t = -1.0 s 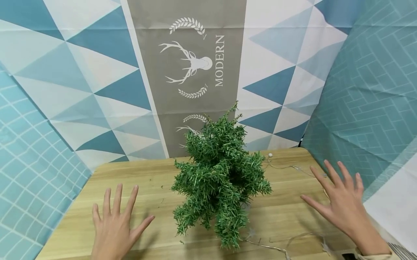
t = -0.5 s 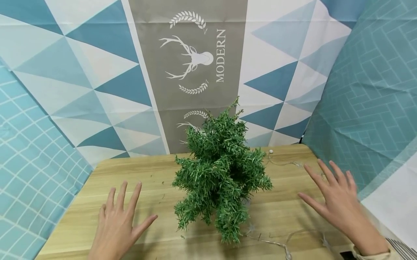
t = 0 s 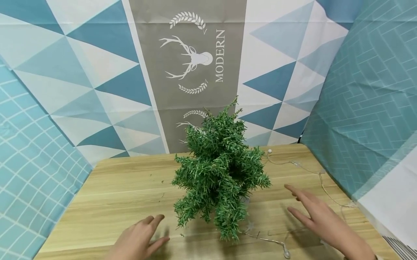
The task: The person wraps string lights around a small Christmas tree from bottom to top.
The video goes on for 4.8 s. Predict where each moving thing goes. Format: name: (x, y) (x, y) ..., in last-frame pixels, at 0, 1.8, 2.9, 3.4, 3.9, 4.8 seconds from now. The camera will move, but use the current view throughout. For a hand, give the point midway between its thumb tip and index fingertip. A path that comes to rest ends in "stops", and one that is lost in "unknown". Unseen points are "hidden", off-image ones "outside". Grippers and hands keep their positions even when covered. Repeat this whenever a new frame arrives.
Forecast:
string lights with star and ball bulbs: (293, 233) (291, 222) (308, 213) (315, 217) (315, 218) (273, 221)
left hand: (162, 230) outside outside outside unknown
right hand: (285, 196) (265, 231) (267, 254) outside outside (272, 226)

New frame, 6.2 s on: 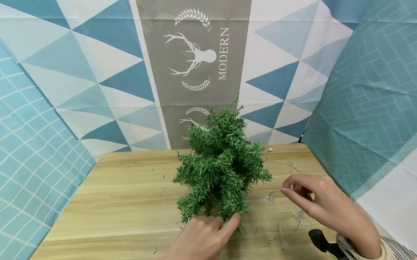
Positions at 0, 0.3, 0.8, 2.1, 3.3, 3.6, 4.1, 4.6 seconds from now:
string lights with star and ball bulbs: (283, 191) (284, 180) (278, 171) (298, 183) (274, 168) (271, 168) (269, 160) (268, 149)
left hand: (237, 244) (234, 232) (227, 224) (250, 209) (233, 208) (232, 209) (230, 214) (233, 211)
right hand: (282, 195) (284, 183) (282, 168) (302, 181) (269, 150) (270, 153) (276, 135) (281, 125)

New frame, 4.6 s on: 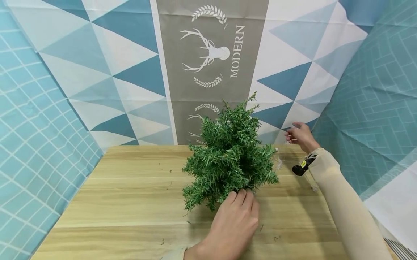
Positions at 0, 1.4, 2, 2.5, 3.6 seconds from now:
string lights with star and ball bulbs: (279, 148) (253, 97) (237, 85) (219, 89) (184, 115)
left hand: (247, 206) (197, 95) (218, 94) (179, 94) (149, 111)
right hand: (290, 125) (247, 77) (236, 74) (242, 84) (263, 134)

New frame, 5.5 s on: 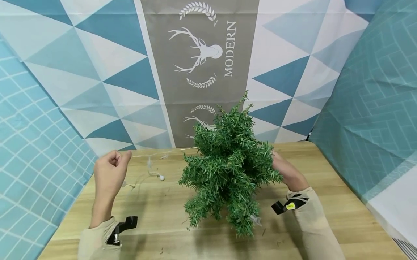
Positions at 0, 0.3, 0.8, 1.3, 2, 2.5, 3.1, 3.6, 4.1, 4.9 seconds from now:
string lights with star and ball bulbs: (160, 156) (161, 161) (154, 173) (159, 182) (170, 202) (174, 216) (181, 217) (192, 225) (201, 222) (239, 214)
left hand: (120, 161) (130, 166) (135, 174) (145, 182) (172, 190) (178, 189) (190, 198) (177, 205) (183, 209) (194, 216)
right hand: (260, 149) (271, 163) (272, 147) (292, 146) (269, 176) (186, 235) (181, 232) (186, 235) (196, 231) (249, 214)

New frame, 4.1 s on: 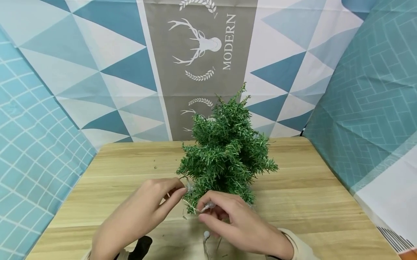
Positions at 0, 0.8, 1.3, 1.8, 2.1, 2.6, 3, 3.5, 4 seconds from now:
string lights with star and ball bulbs: (199, 208) (235, 201) (243, 196) (254, 186) (258, 183) (264, 176) (264, 172) (269, 179) (275, 166)
left hand: (182, 195) (192, 202) (195, 203) (206, 197) (208, 189) (208, 190) (208, 178) (211, 185) (209, 178)
right hand: (194, 216) (245, 200) (265, 186) (265, 171) (274, 167) (286, 151) (302, 147) (311, 170) (306, 139)

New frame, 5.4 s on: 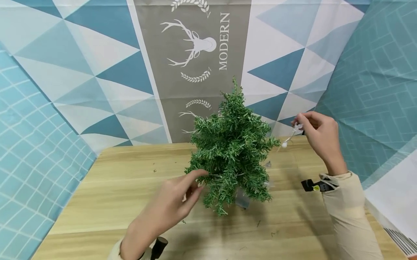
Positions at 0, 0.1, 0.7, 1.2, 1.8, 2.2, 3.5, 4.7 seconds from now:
string lights with star and ball bulbs: (277, 149) (277, 147) (275, 127) (271, 113) (236, 109) (221, 97) (208, 114) (181, 141)
left hand: (203, 182) (195, 178) (169, 148) (169, 128) (206, 90) (206, 93) (179, 106) (152, 151)
right hand: (295, 118) (292, 116) (282, 94) (267, 73) (229, 65) (226, 72) (245, 107) (264, 107)

